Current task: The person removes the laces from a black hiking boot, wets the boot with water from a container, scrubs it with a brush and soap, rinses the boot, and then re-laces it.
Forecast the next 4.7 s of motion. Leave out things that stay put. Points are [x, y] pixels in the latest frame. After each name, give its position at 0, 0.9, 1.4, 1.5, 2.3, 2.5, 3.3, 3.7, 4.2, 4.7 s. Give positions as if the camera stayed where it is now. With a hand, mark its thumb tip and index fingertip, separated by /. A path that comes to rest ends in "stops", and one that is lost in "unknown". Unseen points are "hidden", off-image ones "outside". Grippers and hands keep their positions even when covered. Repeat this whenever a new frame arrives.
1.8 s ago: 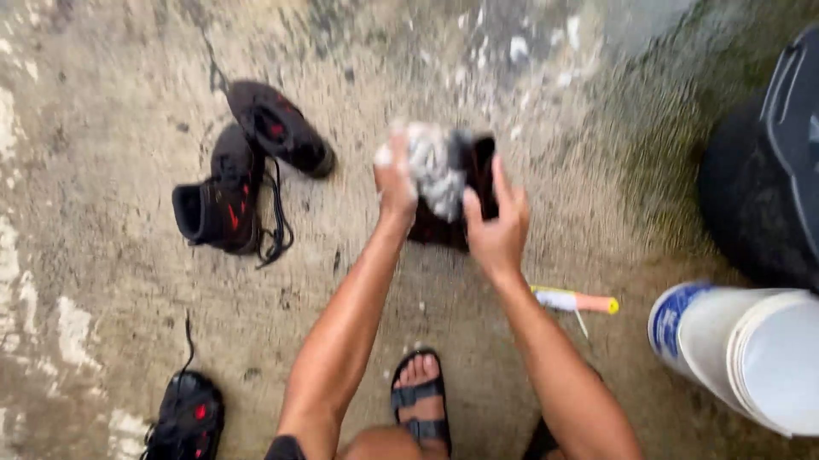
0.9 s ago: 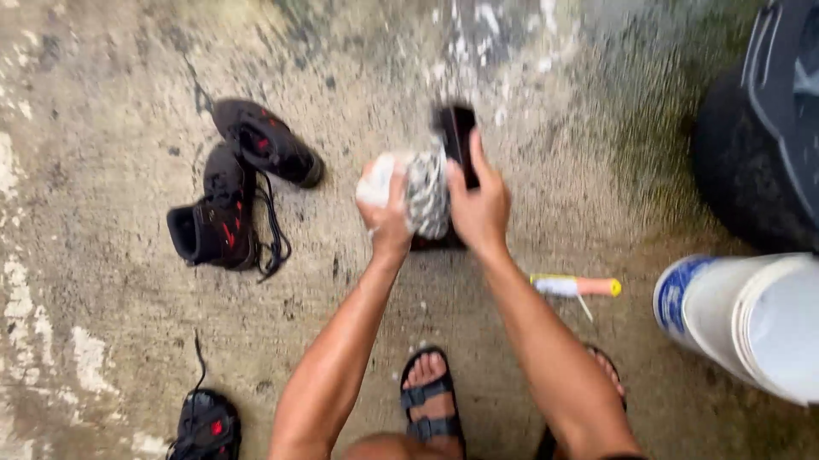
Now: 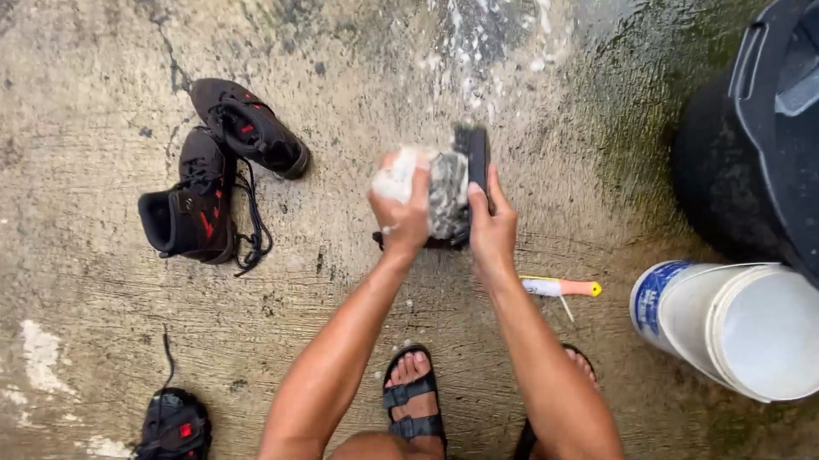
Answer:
black hiking boot with soapy sole: [439, 198] [431, 202] [420, 194] [407, 197] [390, 187] [410, 203] [417, 212] [417, 218] [408, 206] [414, 212]
black scrub brush: [475, 169] [464, 188] [466, 169] [439, 216] [417, 180] [462, 198] [458, 226] [468, 230] [447, 208] [451, 185]
left hand: [426, 164]/[417, 153] [432, 165]/[427, 169] [411, 157]/[405, 160] [411, 148]/[402, 149] [373, 156]/[375, 148] [380, 174]/[384, 163] [398, 186]/[385, 173] [391, 184]/[380, 172] [389, 186]/[382, 171] [398, 178]/[387, 169]
right hand: [468, 201]/[484, 181] [461, 191]/[487, 156] [446, 212]/[475, 178] [436, 231]/[466, 193] [411, 225]/[439, 184] [445, 225]/[467, 193] [456, 234]/[471, 207] [454, 239]/[471, 212] [447, 226]/[467, 194] [439, 211]/[468, 177]

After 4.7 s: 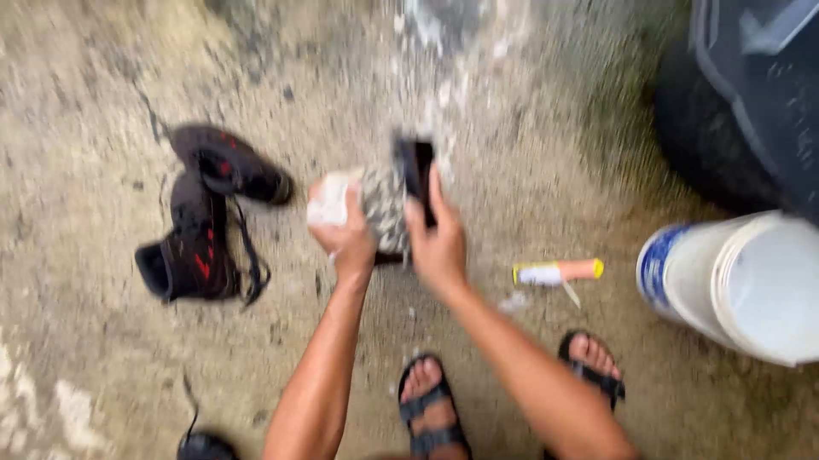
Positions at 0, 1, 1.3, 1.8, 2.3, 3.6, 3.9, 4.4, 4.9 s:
black hiking boot with soapy sole: [381, 213] [378, 220] [384, 225] [391, 234] [391, 243] [364, 215] [385, 206] stops
black scrub brush: [416, 179] [426, 230] [438, 230] [440, 225] [433, 208] [392, 220] [413, 215] [417, 210] [409, 204]
left hand: [359, 182]/[346, 175] [355, 199]/[328, 197] [361, 211]/[340, 205] [368, 231]/[359, 220] [364, 234]/[354, 228] [334, 192]/[368, 175] [359, 188]/[363, 164] [368, 188]/[384, 151] [361, 184]/[392, 157]
right hand: [408, 207]/[431, 167] [412, 261]/[431, 219] [420, 251]/[444, 215] [443, 238]/[456, 210] [430, 237]/[449, 204] [398, 239]/[415, 192] [417, 227]/[432, 178] [426, 220]/[439, 173] [421, 228]/[431, 176]

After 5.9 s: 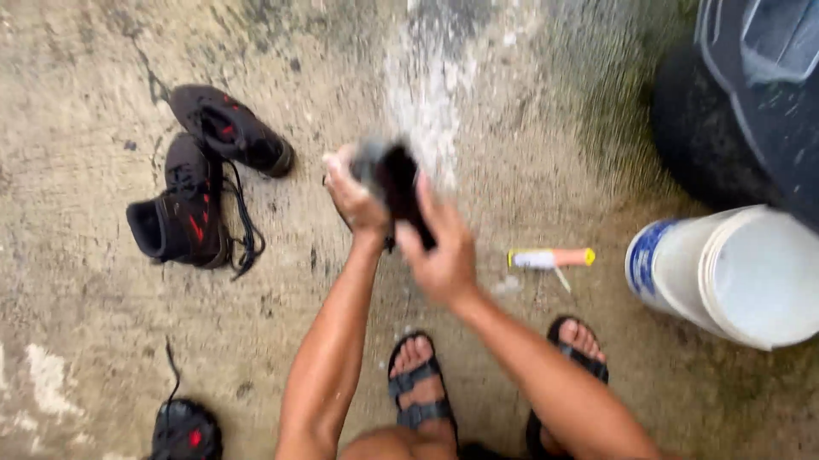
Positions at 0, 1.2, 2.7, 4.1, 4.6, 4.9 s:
black scrub brush: [399, 192] [416, 181] [393, 186] [412, 194] [411, 223] [415, 206]
left hand: [333, 165]/[374, 166] [355, 180]/[364, 150] [303, 163]/[353, 157] [324, 180]/[346, 154] [340, 176]/[361, 159] [339, 175]/[354, 148]
right hand: [411, 224]/[430, 173] [418, 209]/[428, 160] [404, 222]/[421, 179] [417, 227]/[427, 187] [411, 234]/[425, 194] [416, 224]/[432, 178]

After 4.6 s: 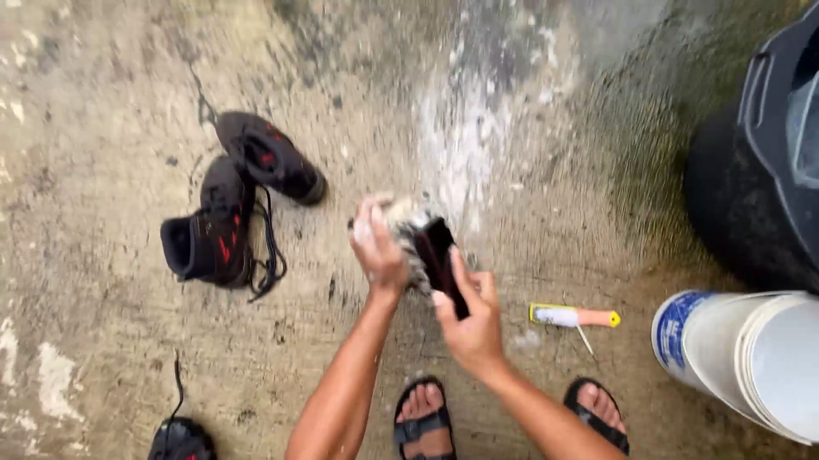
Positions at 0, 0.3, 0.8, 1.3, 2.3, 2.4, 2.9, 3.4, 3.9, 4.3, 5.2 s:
black hiking boot with soapy sole: [404, 240] [401, 230] [413, 227] [426, 216] [404, 240] [400, 243] [398, 248] [400, 267] [445, 242] [444, 264] [420, 289]
black scrub brush: [439, 263] [446, 247] [439, 203] [468, 202] [440, 221] [445, 240] [444, 253] [462, 262] [484, 208] [458, 212] [471, 227]
left hand: [374, 212]/[395, 196] [373, 212]/[389, 185] [417, 211]/[398, 156] [382, 215]/[389, 164] [355, 236]/[374, 210] [346, 237]/[364, 215] [335, 245]/[354, 220] [330, 256]/[352, 233] [446, 266]/[434, 196] [465, 249]/[435, 193] [412, 306]/[377, 273]
right hand: [439, 274]/[456, 235] [445, 265]/[464, 220] [449, 232]/[469, 186] [464, 242]/[484, 207] [435, 253]/[459, 218] [443, 268]/[461, 231] [442, 279]/[461, 240] [452, 289]/[473, 253] [486, 244]/[499, 201] [468, 253]/[494, 205] [461, 265]/[472, 230]

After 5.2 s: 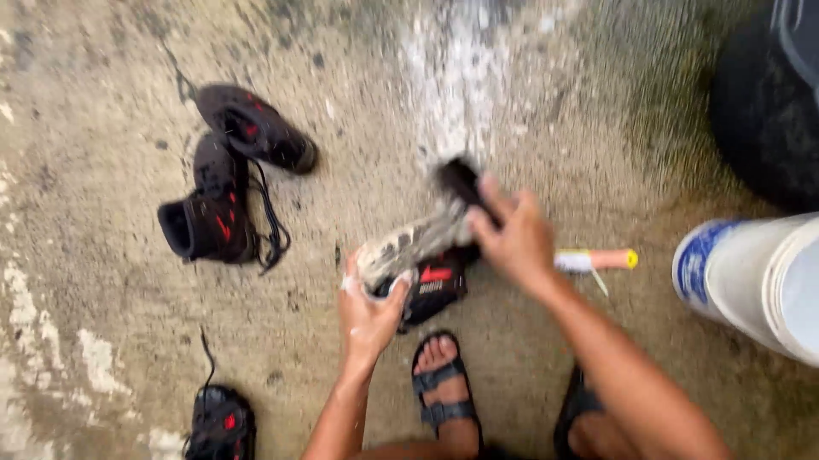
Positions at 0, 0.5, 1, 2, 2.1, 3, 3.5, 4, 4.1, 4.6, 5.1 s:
black hiking boot with soapy sole: [416, 259] [427, 272] [420, 279] [436, 283] [423, 297] [430, 239] [365, 237] [340, 294] [349, 308] [384, 261] [400, 258]
black scrub brush: [466, 189] [408, 252] [477, 184] [436, 177] [406, 249] [451, 147] [365, 187] [337, 248] [350, 250] [390, 242] [383, 239]
left hand: [408, 277]/[370, 245] [406, 290]/[382, 269] [399, 322]/[374, 316] [445, 282]/[424, 250] [440, 282]/[412, 245] [428, 265]/[406, 221] [374, 255]/[361, 216] [343, 318]/[330, 287] [351, 321]/[330, 289] [392, 287]/[382, 259] [384, 292]/[373, 254]
right hand: [458, 231]/[467, 192] [427, 263]/[432, 213] [475, 204]/[489, 174] [433, 220]/[443, 187] [424, 255]/[426, 214] [451, 178]/[463, 147] [375, 243]/[384, 187] [356, 287]/[341, 244] [364, 276]/[355, 238] [413, 265]/[405, 221] [401, 274]/[396, 228]

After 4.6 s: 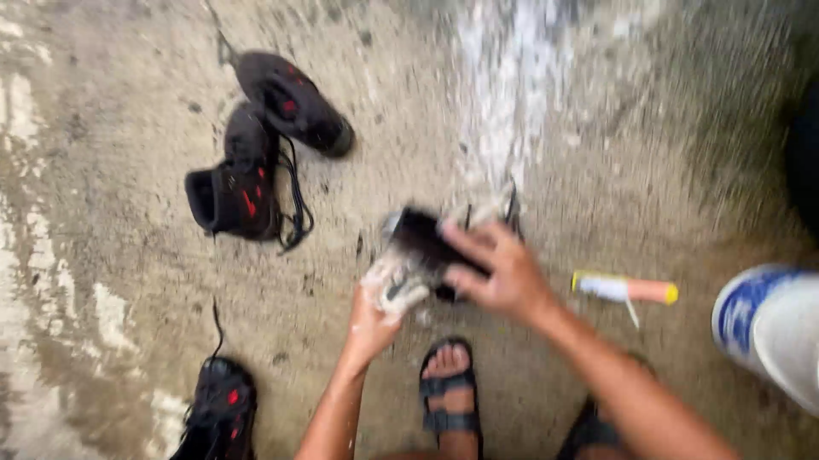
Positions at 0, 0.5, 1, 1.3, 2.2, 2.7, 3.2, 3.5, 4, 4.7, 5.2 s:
black hiking boot with soapy sole: [422, 262] [436, 259] [452, 268] [451, 264] [460, 276] [467, 283] [475, 272] [489, 247] [475, 266] [478, 274] [513, 210]
black scrub brush: [433, 243] [426, 239] [498, 211] [486, 210] [478, 230] [508, 217] [501, 216] [459, 243] [505, 175] [515, 181] [552, 212]
left hand: [428, 291]/[422, 259] [415, 291]/[409, 250] [425, 309]/[422, 265] [431, 311]/[423, 274] [447, 323]/[428, 284] [460, 324]/[441, 289] [490, 271]/[465, 236] [504, 257]/[472, 226] [485, 269]/[466, 231] [510, 237]/[461, 204] [521, 223]/[524, 144]
right hand: [453, 271]/[452, 223] [440, 279]/[441, 229] [485, 249]/[498, 209] [480, 243]/[497, 197] [478, 266]/[492, 220] [502, 243]/[534, 209] [493, 242]/[517, 211] [455, 258]/[475, 219] [493, 201]/[518, 174] [504, 208]/[525, 183] [557, 237]/[600, 178]

